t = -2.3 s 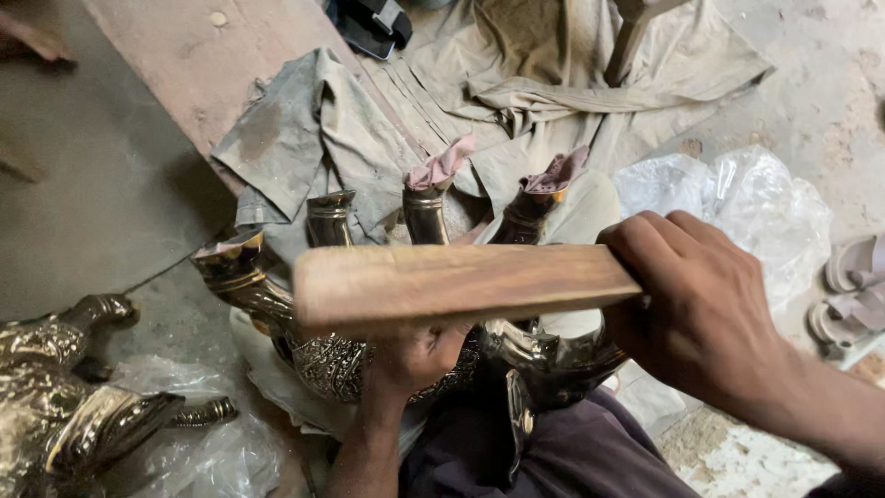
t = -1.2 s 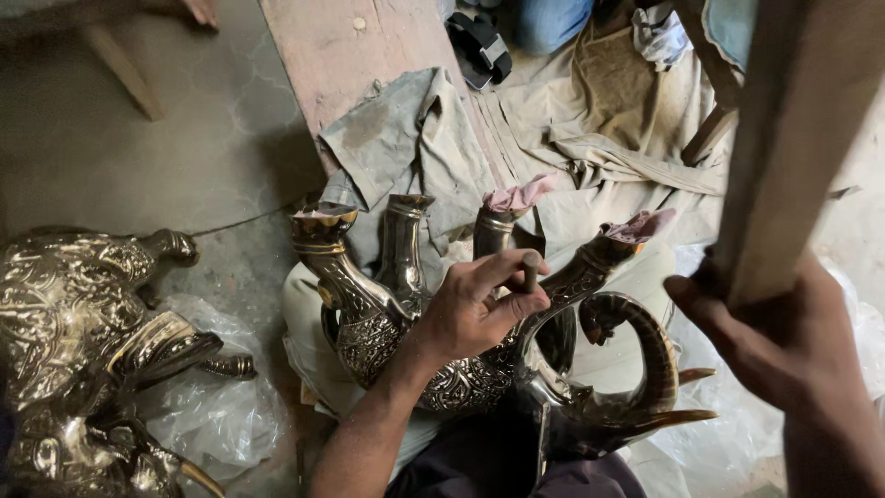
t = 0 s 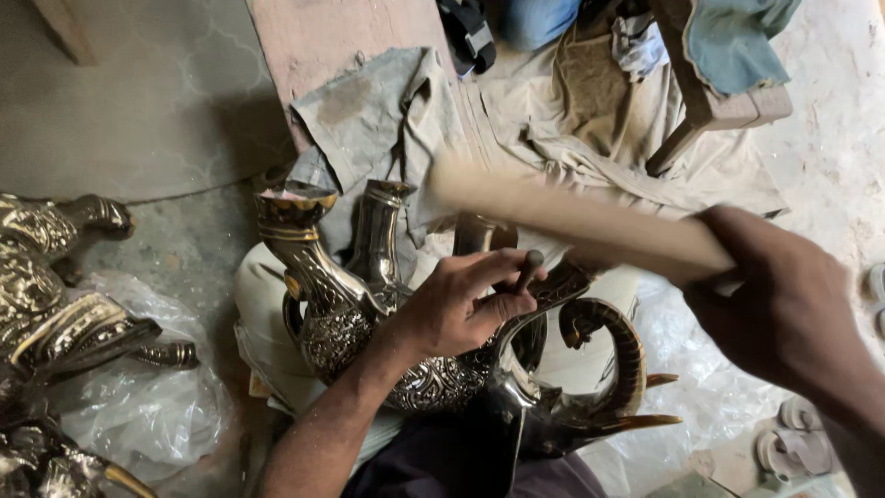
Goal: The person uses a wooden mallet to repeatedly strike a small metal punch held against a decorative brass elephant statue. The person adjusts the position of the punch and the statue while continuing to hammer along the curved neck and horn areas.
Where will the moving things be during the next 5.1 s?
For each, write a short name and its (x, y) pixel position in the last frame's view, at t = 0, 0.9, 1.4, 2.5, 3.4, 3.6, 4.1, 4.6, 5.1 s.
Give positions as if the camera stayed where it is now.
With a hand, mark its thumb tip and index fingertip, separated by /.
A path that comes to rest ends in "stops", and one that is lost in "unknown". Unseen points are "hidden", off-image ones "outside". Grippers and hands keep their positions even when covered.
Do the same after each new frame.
wooden block mallet: (588, 225) (572, 251) (652, 214) (599, 199) (595, 192) (582, 181) (545, 258) (542, 257) (638, 300)
small metal punch: (527, 273) (526, 289) (533, 279) (501, 286) (507, 286) (506, 286) (505, 296) (501, 294) (457, 288)
left hand: (535, 311)/(547, 266) (536, 315)/(554, 270) (536, 312)/(552, 277) (515, 316)/(513, 278) (515, 319)/(520, 285) (514, 318)/(522, 280) (517, 321)/(521, 287) (511, 321)/(524, 283) (480, 305)/(482, 300)
right hand: (667, 284)/(672, 259) (676, 287)/(677, 253) (680, 283)/(683, 260) (660, 302)/(695, 243) (667, 292)/(673, 247) (662, 284)/(663, 245) (673, 298)/(677, 265) (665, 282)/(662, 267) (696, 361)/(721, 335)

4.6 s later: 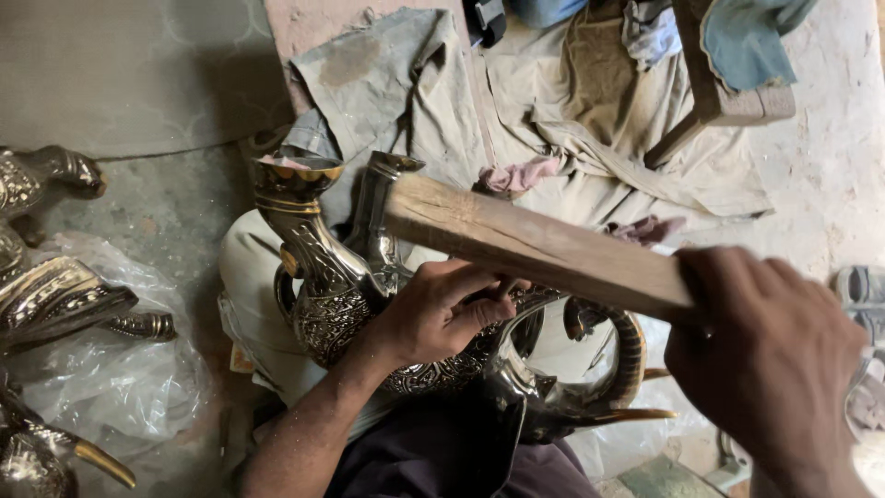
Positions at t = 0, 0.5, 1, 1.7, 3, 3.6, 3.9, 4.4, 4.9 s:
wooden block mallet: (549, 252) (643, 305) (778, 319) (617, 301) (566, 294) (658, 276) (549, 306) (631, 300) (648, 269)
small metal punch: (505, 288) (460, 278) (501, 302) (517, 312) (499, 307) (511, 310) (502, 313) (496, 315) (507, 320)
brass elephant statue with pink rags in its feet: (440, 357) (448, 351) (440, 366) (436, 368) (432, 359) (434, 369) (433, 367) (455, 370) (443, 367)
left hand: (513, 316)/(530, 278) (484, 298)/(485, 292) (504, 332)/(516, 291) (508, 340)/(518, 302) (488, 326)/(519, 288) (503, 334)/(512, 303) (500, 331)/(533, 298) (506, 338)/(523, 294) (512, 339)/(515, 318)
right hand: (675, 289)/(673, 274) (695, 370)/(725, 348) (630, 436)/(676, 402) (606, 416)/(666, 395) (607, 423)/(652, 374) (612, 413)/(664, 371) (606, 427)/(644, 380) (619, 435)/(666, 389) (638, 419)/(683, 375)

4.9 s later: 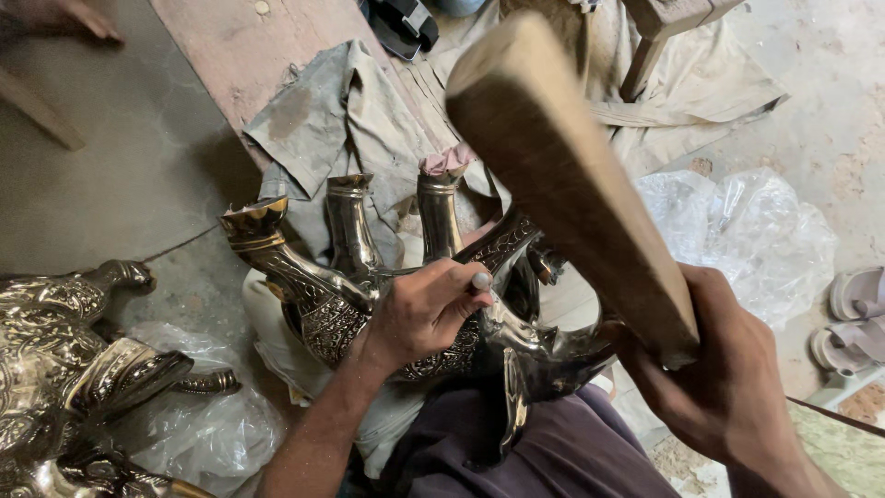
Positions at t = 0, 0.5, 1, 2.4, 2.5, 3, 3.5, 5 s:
wooden block mallet: (578, 194) (525, 260) (548, 237) (549, 203) (509, 278) (777, 287) (732, 156) (767, 221)
small metal punch: (477, 285) (477, 288) (480, 286) (476, 287) (468, 299) (314, 321) (467, 261) (537, 236)
brass elephant statue with pink rags in its feet: (431, 343) (433, 352) (429, 346) (430, 345) (428, 348) (408, 330) (424, 333) (444, 342)
left hand: (487, 300)/(482, 280) (489, 302)/(484, 277) (486, 306)/(482, 277) (487, 303)/(488, 279) (489, 306)/(490, 289) (342, 321)/(327, 303) (481, 287)/(471, 223) (535, 254)/(547, 214)
right hand: (616, 334)/(646, 278) (635, 336)/(640, 286) (627, 347)/(639, 300) (627, 326)/(640, 275) (637, 336)/(645, 293) (715, 296)/(750, 270) (667, 257)/(703, 223) (632, 371)/(722, 302)

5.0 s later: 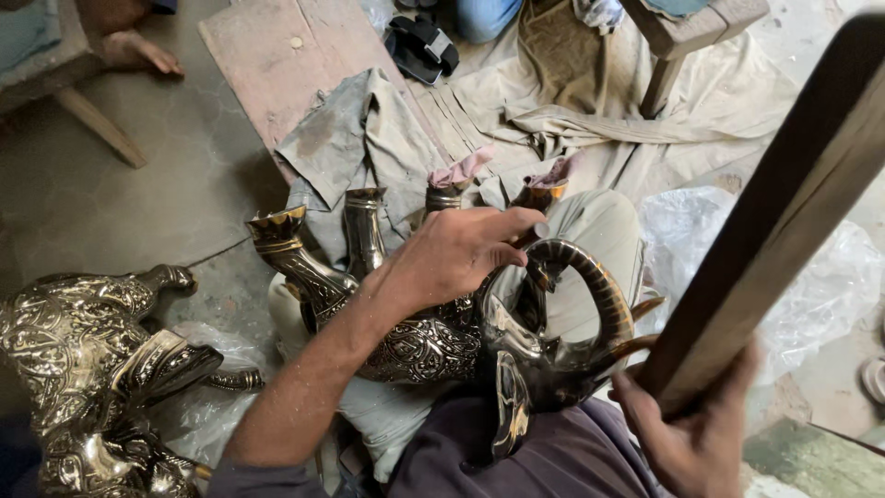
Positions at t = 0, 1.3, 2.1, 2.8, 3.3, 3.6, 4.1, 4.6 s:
wooden block mallet: (767, 221) (716, 251) (656, 267) (600, 242) (625, 189) (585, 215) (644, 180) (564, 216)
small metal punch: (528, 237) (571, 260) (562, 257) (551, 248) (546, 244) (537, 239) (537, 238) (526, 243)
brass elephant statue with pink rags in its feet: (436, 335) (444, 331) (444, 327) (448, 327) (450, 325) (452, 323) stops
left hand: (527, 254)/(537, 215) (534, 249)/(580, 241) (535, 257)/(562, 248) (525, 259)/(555, 227) (513, 256)/(548, 229) (516, 249)/(548, 222) (514, 252)/(534, 224) (522, 253)/(532, 221)
right hand: (625, 374)/(723, 306) (638, 388)/(680, 324) (631, 368)/(691, 307) (654, 366)/(684, 298) (665, 257)/(669, 225) (654, 263)/(659, 252) (642, 254)/(644, 225) (645, 256)/(642, 233)

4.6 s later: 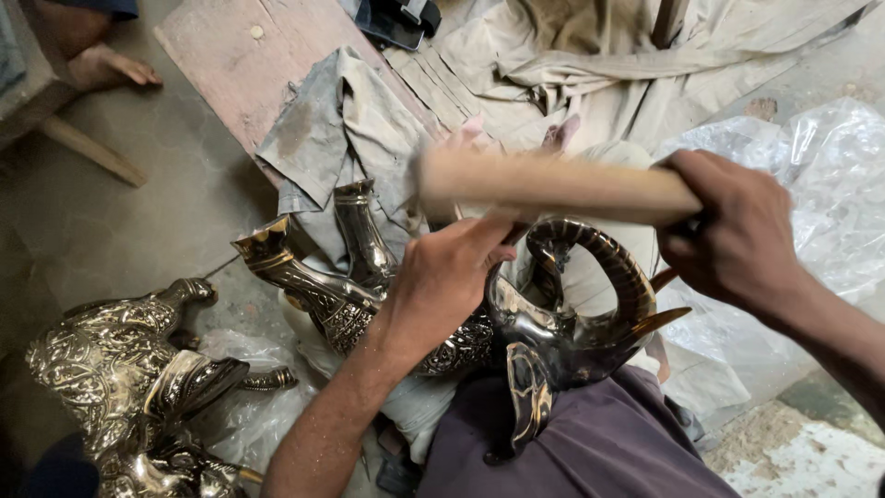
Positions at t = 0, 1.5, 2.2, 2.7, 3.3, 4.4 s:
wooden block mallet: (564, 187) (553, 190) (528, 198) (562, 179) (581, 231) (571, 206)
small metal punch: (514, 235) (515, 234) (505, 238) (492, 227) (493, 250) (490, 250)
brass elephant statue with pink rags in its feet: (445, 329) (457, 319) (461, 315) (448, 318) (451, 357) (443, 359)
left hand: (511, 246)/(517, 210) (511, 257)/(516, 219) (505, 253)/(505, 223) (499, 251)/(487, 225) (507, 274)/(486, 246) (504, 274)/(484, 254)
right hand: (662, 222)/(657, 196) (666, 230)/(661, 196) (657, 231)/(651, 205) (696, 257)/(699, 206) (712, 323)/(724, 263) (696, 310)/(703, 247)

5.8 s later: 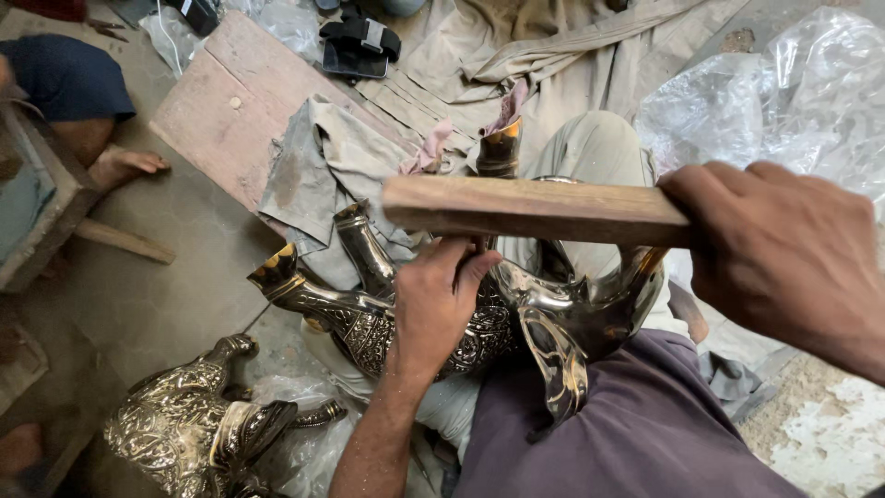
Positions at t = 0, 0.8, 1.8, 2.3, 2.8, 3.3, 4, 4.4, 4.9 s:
wooden block mallet: (542, 212) (530, 179) (555, 162) (562, 227) (620, 183) (576, 228) (593, 240) (577, 251) (775, 164)
small metal punch: (480, 246) (486, 241) (489, 249) (498, 261) (509, 259) (510, 270) (532, 279) (528, 294) (524, 189)
brass elephant statue with pink rags in its feet: (463, 325) (464, 331) (463, 326) (465, 327) (458, 333) (450, 337) stops
left hand: (499, 254)/(477, 240) (502, 261)/(487, 232) (503, 268)/(491, 238) (508, 272)/(499, 244) (507, 278)/(504, 251) (505, 289)/(511, 262) (498, 289)/(520, 270) (491, 295)/(524, 280) (509, 198)/(525, 169)
right hand: (694, 241)/(679, 208) (698, 264)/(682, 213) (682, 270)/(670, 222) (691, 284)/(683, 240) (677, 300)/(681, 247) (678, 310)/(686, 255) (652, 317)/(667, 276) (661, 323)/(660, 294) (648, 307)/(685, 269)

